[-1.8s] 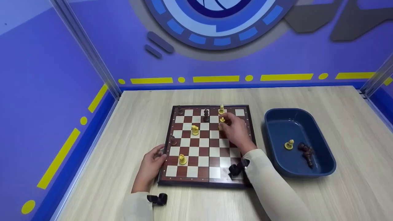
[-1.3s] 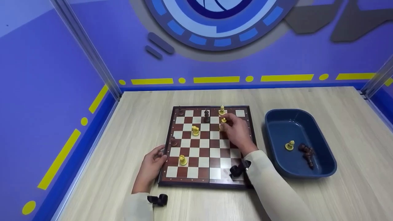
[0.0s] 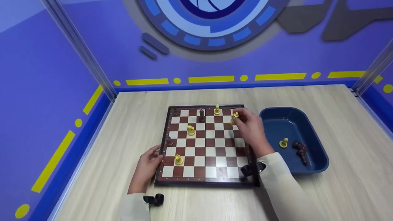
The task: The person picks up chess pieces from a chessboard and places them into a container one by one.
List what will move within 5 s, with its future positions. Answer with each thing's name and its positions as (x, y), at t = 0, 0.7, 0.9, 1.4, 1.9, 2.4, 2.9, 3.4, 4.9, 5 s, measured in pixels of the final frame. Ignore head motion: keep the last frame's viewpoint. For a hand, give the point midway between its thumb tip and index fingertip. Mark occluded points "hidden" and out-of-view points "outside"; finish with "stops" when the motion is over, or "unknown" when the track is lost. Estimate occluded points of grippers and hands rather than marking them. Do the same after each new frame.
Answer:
tall yellow chess queen: (235, 118) (247, 118) (251, 119) (262, 119) (268, 122) (277, 127) (285, 133) (295, 139) stops
right hand: (235, 117) (248, 116) (252, 117) (263, 118) (270, 120) (271, 121) (268, 120) (262, 117) (236, 111) (233, 110)

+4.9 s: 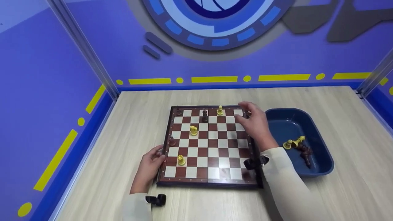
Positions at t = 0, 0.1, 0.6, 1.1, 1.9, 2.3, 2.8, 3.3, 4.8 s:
small yellow chess pawn: (220, 110) (220, 110) (220, 110) (220, 110) (220, 110) (220, 110) (220, 110) (221, 109) (234, 110)
right hand: (239, 112) (237, 111) (230, 111) (227, 111) (224, 111) (220, 109) (222, 109) (223, 107) (236, 108)

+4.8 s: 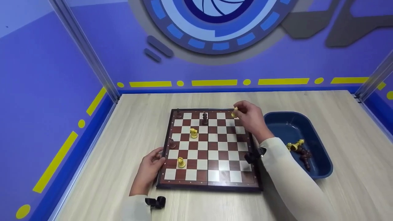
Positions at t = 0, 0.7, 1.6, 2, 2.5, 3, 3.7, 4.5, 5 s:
small yellow chess pawn: (235, 112) (244, 116) (260, 122) (267, 125) (272, 128) hidden hidden hidden (292, 138)
right hand: (236, 111) (245, 115) (262, 121) (268, 124) (274, 127) (276, 128) (274, 128) (265, 128) (256, 126)

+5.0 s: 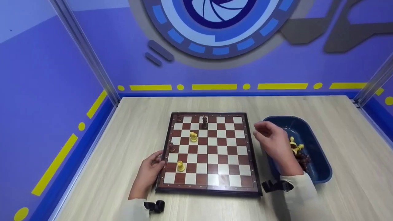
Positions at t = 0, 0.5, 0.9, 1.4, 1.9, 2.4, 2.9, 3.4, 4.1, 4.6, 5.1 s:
right hand: (256, 131) (249, 130) (238, 133) (227, 133) (216, 135) (204, 142) (194, 149) (186, 159) (181, 165) (181, 165) (183, 160)

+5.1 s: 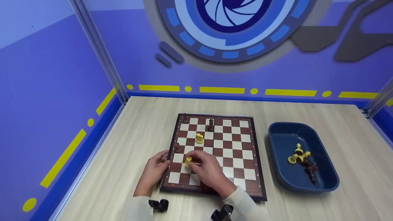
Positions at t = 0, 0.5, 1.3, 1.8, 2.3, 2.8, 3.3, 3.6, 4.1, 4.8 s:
yellow chess rook: (189, 161) (199, 153) (216, 142) (232, 135) (245, 131) (257, 130) (267, 129) (273, 129) (279, 130) hidden
right hand: (189, 161) (200, 153) (217, 142) (233, 134) (247, 131) (260, 129) (270, 128) (275, 128) (281, 130) (281, 129)

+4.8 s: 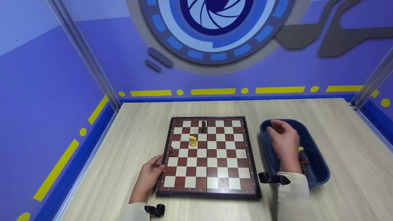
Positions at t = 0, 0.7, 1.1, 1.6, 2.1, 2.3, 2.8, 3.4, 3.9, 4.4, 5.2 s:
right hand: (271, 126) (261, 127) (251, 129) (238, 132) (228, 132) (226, 131) (219, 130) (206, 131) (198, 134) (194, 138) (192, 140)

